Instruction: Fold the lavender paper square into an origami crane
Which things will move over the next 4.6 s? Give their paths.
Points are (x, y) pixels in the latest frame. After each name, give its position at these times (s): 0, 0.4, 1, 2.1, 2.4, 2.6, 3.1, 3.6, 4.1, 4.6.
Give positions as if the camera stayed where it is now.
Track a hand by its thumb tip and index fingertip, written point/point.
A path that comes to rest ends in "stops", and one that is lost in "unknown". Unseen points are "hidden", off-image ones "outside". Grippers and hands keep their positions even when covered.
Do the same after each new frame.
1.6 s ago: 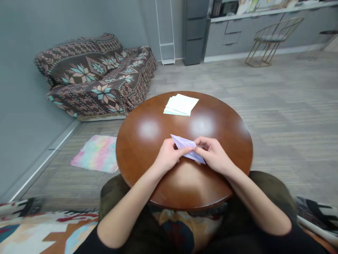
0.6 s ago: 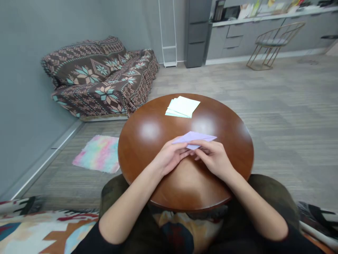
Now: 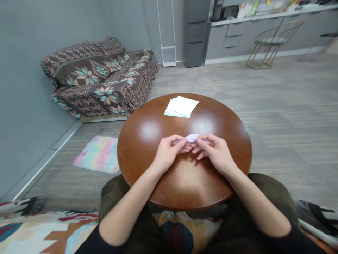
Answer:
folded lavender origami paper: (193, 138) (194, 137) (196, 138) (190, 153) stops
left hand: (189, 140)/(188, 142) (193, 145)/(188, 146) (193, 144)/(185, 147) (191, 142)/(188, 143) (194, 144)/(196, 146) (195, 147)/(197, 151) (195, 149)/(196, 154) (196, 147)/(195, 151) stops
right hand: (197, 140)/(195, 142) (196, 140)/(197, 145) (198, 142)/(204, 147) (189, 148)/(193, 148) (193, 145)/(196, 151) (195, 143)/(197, 144) (197, 141)/(197, 146) (195, 143)/(196, 149) (196, 143)/(197, 148) (198, 139)/(197, 146)

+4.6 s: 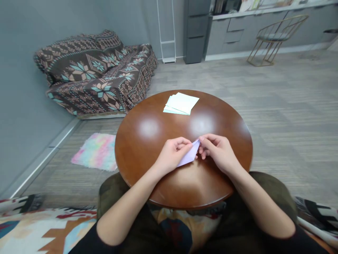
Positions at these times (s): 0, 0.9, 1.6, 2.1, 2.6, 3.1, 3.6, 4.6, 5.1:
folded lavender origami paper: (190, 154) (190, 154) (201, 156) (195, 144) (194, 145) (192, 148) (196, 144) (198, 143) (199, 144)
left hand: (195, 145)/(194, 148) (196, 146)/(194, 150) (195, 144)/(191, 147) (187, 137)/(184, 141) (192, 142)/(186, 148) (178, 131)/(178, 136) (190, 141)/(185, 134) (190, 144)/(187, 143) (191, 146)/(186, 146)
right hand: (198, 137)/(197, 145) (200, 135)/(199, 146) (193, 143)/(195, 148) (193, 150)/(193, 152) (192, 151)/(193, 155) (192, 154)/(193, 158) (195, 149)/(197, 143) (199, 148)/(202, 153) (201, 149)/(207, 153)

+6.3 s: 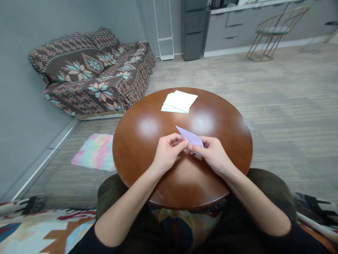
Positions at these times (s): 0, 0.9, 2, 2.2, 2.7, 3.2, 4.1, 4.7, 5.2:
folded lavender origami paper: (192, 139) (189, 142) (192, 140) (194, 144) (192, 140) (190, 139) (190, 143) (180, 136) (185, 158)
left hand: (192, 142)/(188, 146) (168, 127)/(165, 133) (190, 141)/(185, 147) (193, 145)/(187, 150) (192, 141)/(185, 148) (187, 138)/(183, 145) (182, 138)/(177, 141) (177, 131)/(174, 139) (194, 151)/(189, 146)
right hand: (188, 146)/(188, 149) (188, 152)/(190, 155) (190, 149)/(189, 150) (189, 148)/(192, 155) (192, 150)/(192, 154) (190, 150)/(190, 153) (188, 151)/(190, 155) (185, 155)/(187, 153) (198, 154)/(190, 143)

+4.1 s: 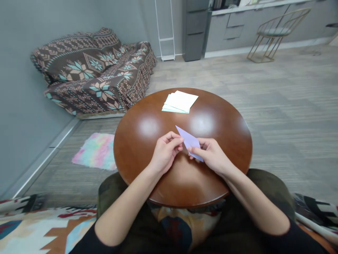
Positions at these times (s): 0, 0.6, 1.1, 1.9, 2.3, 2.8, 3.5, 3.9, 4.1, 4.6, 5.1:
folded lavender origami paper: (190, 143) (180, 135) (185, 157) (186, 133) (187, 133) (188, 132) (188, 133) (191, 131) (195, 146) (196, 161) (189, 154)
left hand: (183, 137)/(177, 141) (177, 131)/(174, 138) (194, 150)/(189, 145) (186, 139)/(186, 138) (189, 139)/(185, 139) (187, 136)/(185, 137) (189, 136)/(186, 138) (182, 134)/(173, 132) (188, 141)/(187, 142) (195, 147)/(191, 146) (189, 142)/(187, 142)
right hand: (188, 151)/(190, 154) (185, 154)/(187, 152) (198, 153)/(190, 143) (196, 143)/(196, 141) (197, 142)/(199, 142) (196, 140)/(200, 143) (195, 139)/(200, 142) (200, 137)/(211, 136) (203, 148)/(207, 138) (194, 142)/(199, 141) (189, 147)/(191, 149)

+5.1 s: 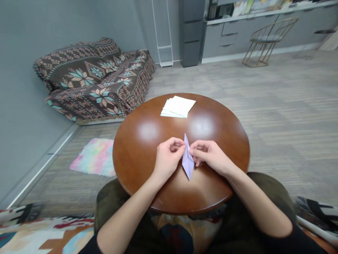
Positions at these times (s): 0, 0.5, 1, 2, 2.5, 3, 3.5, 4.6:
folded lavender origami paper: (187, 159) (187, 151) (189, 148) (195, 157) (196, 164) (197, 165) (196, 165) (195, 162)
left hand: (187, 147)/(185, 146) (194, 152)/(190, 144) (192, 153)/(193, 146) (202, 161)/(195, 156) (193, 147)/(188, 148) (192, 146)/(188, 148) (187, 141)/(188, 149) (188, 144)/(181, 142)
right hand: (188, 152)/(190, 154) (191, 146)/(194, 151) (194, 147)/(194, 150) (195, 142)/(196, 147) (189, 149)/(191, 154) (189, 151)/(191, 154) (189, 152)/(191, 156) (189, 149)/(191, 149)

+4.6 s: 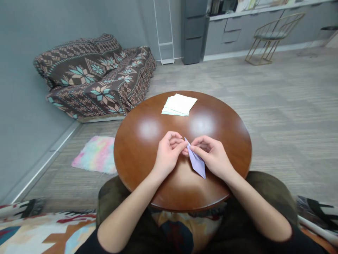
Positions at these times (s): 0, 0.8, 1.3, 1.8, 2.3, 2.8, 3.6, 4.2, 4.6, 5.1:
folded lavender origami paper: (196, 160) (196, 161) (196, 160) (195, 162) (196, 165) (197, 165) (200, 167) (195, 158) stops
left hand: (190, 142)/(183, 140) (193, 145)/(186, 143) (193, 144)/(188, 146) (193, 145)/(190, 146) (192, 145)/(190, 147) (190, 145)/(188, 148) (194, 147)/(191, 150) (191, 143)/(187, 150) stops
right hand: (190, 147)/(192, 148) (190, 146)/(191, 147) (190, 146)/(189, 152) stops

